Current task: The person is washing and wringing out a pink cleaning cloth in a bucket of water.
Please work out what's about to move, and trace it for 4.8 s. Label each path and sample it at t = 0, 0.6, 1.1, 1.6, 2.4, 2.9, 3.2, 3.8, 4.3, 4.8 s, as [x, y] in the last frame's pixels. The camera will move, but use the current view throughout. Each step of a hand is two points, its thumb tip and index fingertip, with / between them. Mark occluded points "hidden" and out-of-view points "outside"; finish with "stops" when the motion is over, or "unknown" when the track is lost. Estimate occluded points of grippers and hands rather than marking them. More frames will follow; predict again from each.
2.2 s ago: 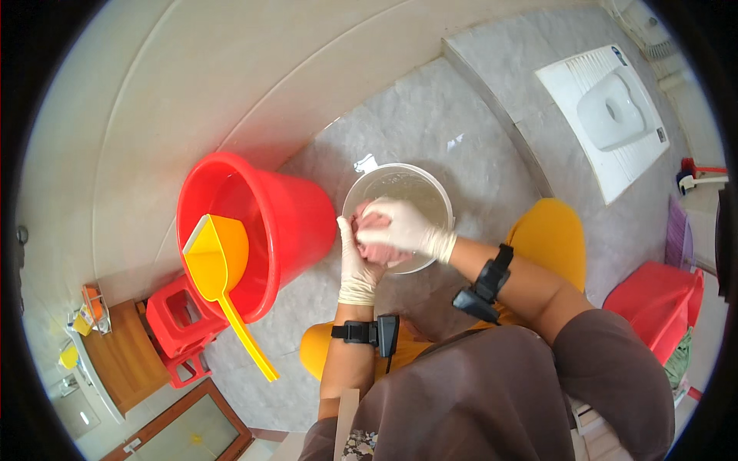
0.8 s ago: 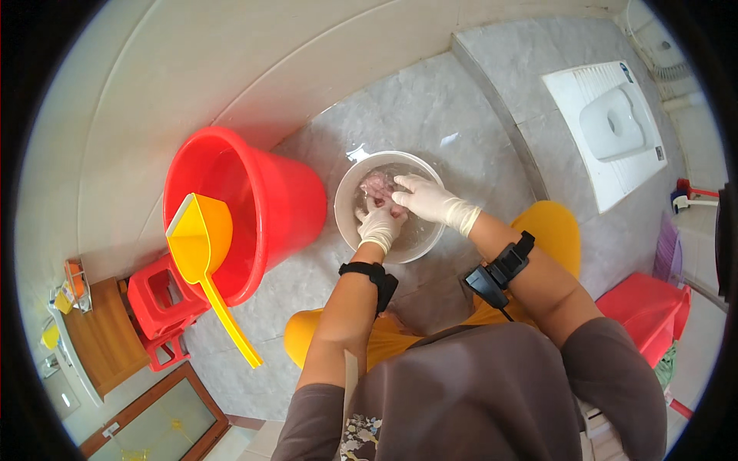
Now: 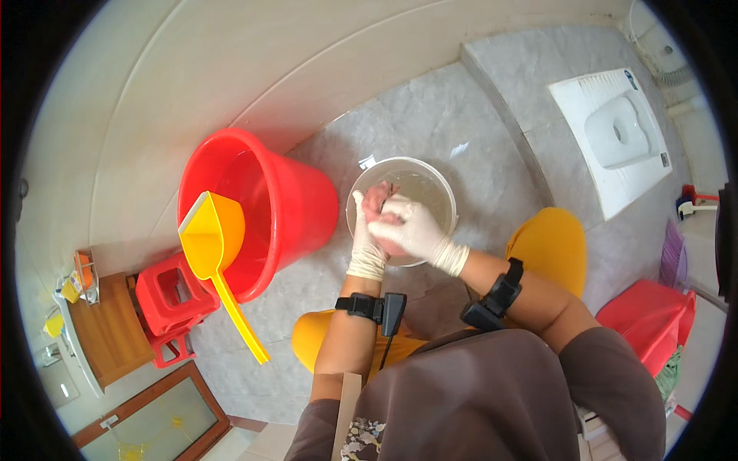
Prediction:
pink cleaning cloth: [381, 214] [399, 212] [397, 214] [400, 220] [438, 217] [424, 215] [409, 213] [418, 205] [391, 211] [399, 216]
left hand: [367, 191]/[385, 180] [381, 197]/[384, 188] [412, 228]/[403, 202] [391, 208]/[412, 223] [395, 197]/[425, 195] [392, 211]/[421, 198] [380, 213]/[415, 204] [383, 195]/[384, 206] [428, 228]/[424, 222] [449, 241]/[447, 236]
right hand: [374, 226]/[382, 221] [403, 199]/[408, 198] [410, 232]/[384, 174] [414, 217]/[413, 207] [440, 238]/[422, 214] [429, 165]/[390, 177] [409, 173]/[394, 163] [426, 167]/[412, 176] [408, 171]/[393, 192] unknown

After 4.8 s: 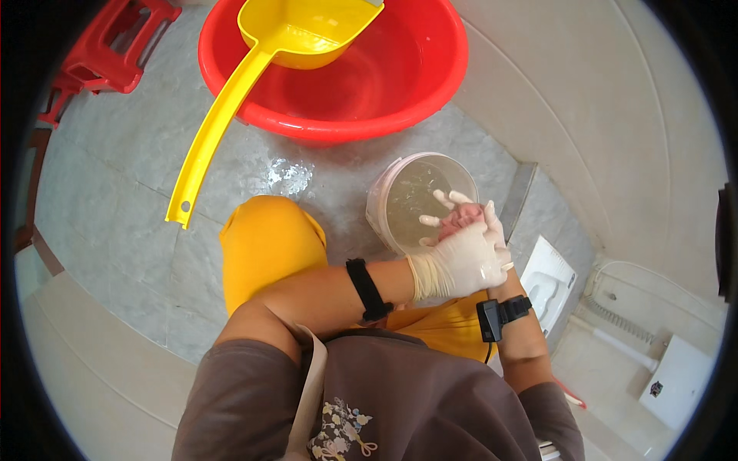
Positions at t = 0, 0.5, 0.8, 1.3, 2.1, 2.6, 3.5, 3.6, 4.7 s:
pink cleaning cloth: [460, 219] [453, 235] [443, 234] [457, 182] [418, 184] [406, 194] [436, 199] [436, 199] [403, 166]
small white bucket: [422, 206] [422, 206] [422, 206] [439, 218] [514, 246] [564, 270] [513, 189] [501, 183] [430, 165]
left hand: [483, 273]/[484, 268] [477, 289]/[472, 286] [464, 290]/[461, 287] [465, 179]/[459, 178] [445, 168]/[434, 170] [432, 176]/[422, 177] [458, 187]/[450, 183] [457, 185]/[450, 182] [418, 213]/[418, 180]

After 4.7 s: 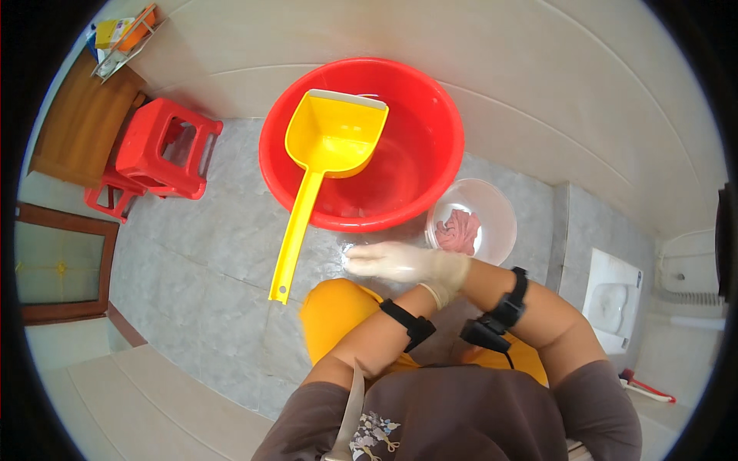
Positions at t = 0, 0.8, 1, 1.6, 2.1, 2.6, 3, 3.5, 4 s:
small white bucket: [472, 225] [470, 230] [472, 230] [461, 233] [457, 229] [462, 228] stops
yellow long-handled water scoop: [331, 145] [401, 128] [384, 132] [349, 146] [467, 111] [554, 198] [543, 228] [522, 219] [543, 136]
left hand: [473, 269]/[466, 240] [464, 246]/[469, 223] [466, 235]/[470, 215] [457, 229]/[453, 218] [450, 248]/[453, 228] [447, 271]/[439, 249] [451, 277]/[442, 256] [447, 273]/[440, 256] [451, 263]/[453, 238]
right hand: [358, 269]/[349, 260] [475, 198]/[477, 189] [459, 175]/[466, 169] [411, 204]/[421, 208] [540, 272]/[538, 256] [590, 317]/[591, 307] [573, 326]/[575, 318] [563, 318]/[571, 302] [568, 272]/[577, 260]

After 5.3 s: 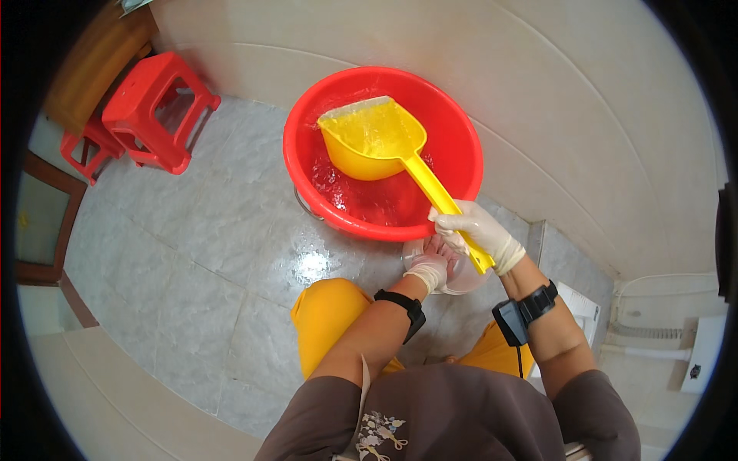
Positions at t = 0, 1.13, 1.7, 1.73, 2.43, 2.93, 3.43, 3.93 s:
pink cleaning cloth: [442, 249] [442, 249] [442, 249] [442, 249] [442, 249] [432, 269] [430, 272] [439, 278]
small white bucket: [447, 259] [457, 251] [457, 251] [457, 251] [466, 244] [455, 262] [455, 270] [455, 270]
yellow long-handled water scoop: [379, 143] [533, 257] [512, 252] [510, 251] [432, 140] [386, 132] stops
left hand: [452, 268]/[449, 253] [432, 292]/[428, 272] [431, 291]/[426, 271] [431, 291]/[426, 271] [451, 283]/[452, 267] [440, 307]/[427, 299] [423, 277]/[426, 256] [453, 260]/[447, 256]
right hand: [437, 218]/[442, 227] [557, 345]/[556, 338] [545, 342]/[548, 331] [544, 341]/[547, 330] [476, 254]/[470, 253] [441, 246]/[429, 241] [444, 291]/[440, 281] [467, 289]/[465, 266]

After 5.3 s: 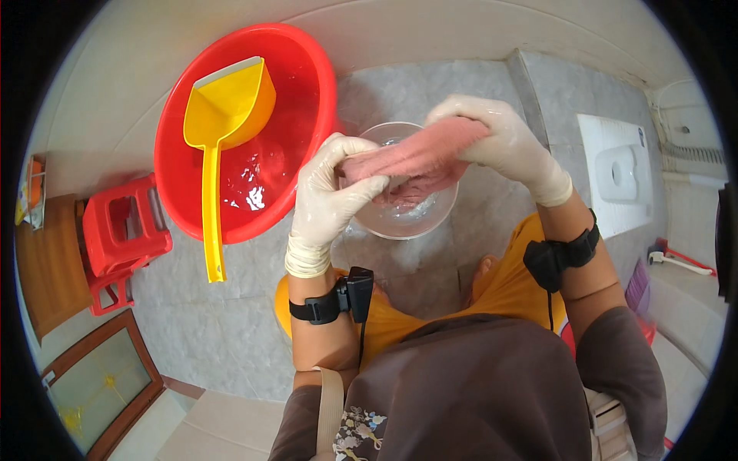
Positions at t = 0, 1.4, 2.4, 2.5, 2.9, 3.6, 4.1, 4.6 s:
pink cleaning cloth: [415, 159] [390, 158] [393, 167] [395, 169] [411, 163] [394, 169] [397, 159] [369, 179]
left hand: [381, 177]/[369, 150] [384, 135]/[392, 134] [399, 210]/[389, 186] [400, 209]/[390, 190] [380, 169]/[381, 164] [396, 201]/[388, 194] [392, 184]/[388, 164] [382, 202]/[369, 156]
right hand: [449, 145]/[436, 132] [434, 182]/[413, 150] [407, 196]/[401, 184] [414, 203]/[411, 195] [458, 136]/[439, 140] [408, 190]/[409, 188] [458, 151]/[434, 151] [411, 149]/[391, 156]

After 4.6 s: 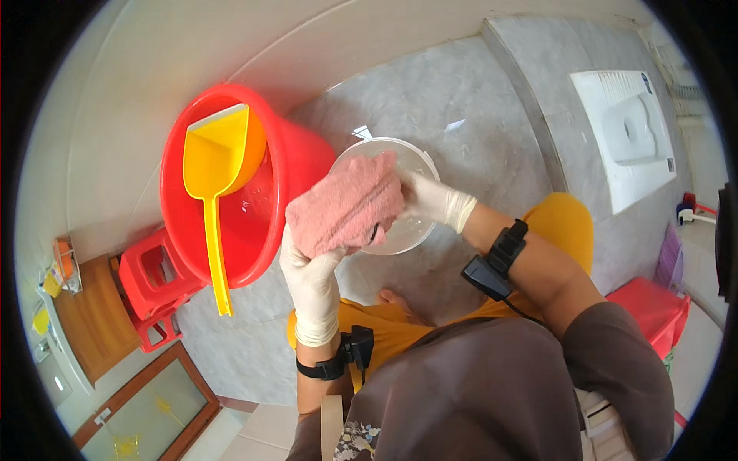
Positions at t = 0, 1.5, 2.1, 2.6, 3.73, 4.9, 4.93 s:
pink cleaning cloth: [348, 205] [366, 215] [355, 241] [344, 239] [394, 245] [354, 239] [349, 242]
left hand: [339, 242]/[321, 200] [324, 227]/[323, 226] [322, 223]/[326, 223] [308, 233]/[314, 218] [392, 247]/[392, 250] [328, 239]/[330, 241] [323, 241]/[323, 244]
right hand: [380, 167]/[369, 175] [375, 174]/[364, 178] [355, 228]/[351, 221] [373, 239]/[329, 219] [350, 219]/[349, 234] [367, 199]/[354, 229] [372, 216]/[370, 232]

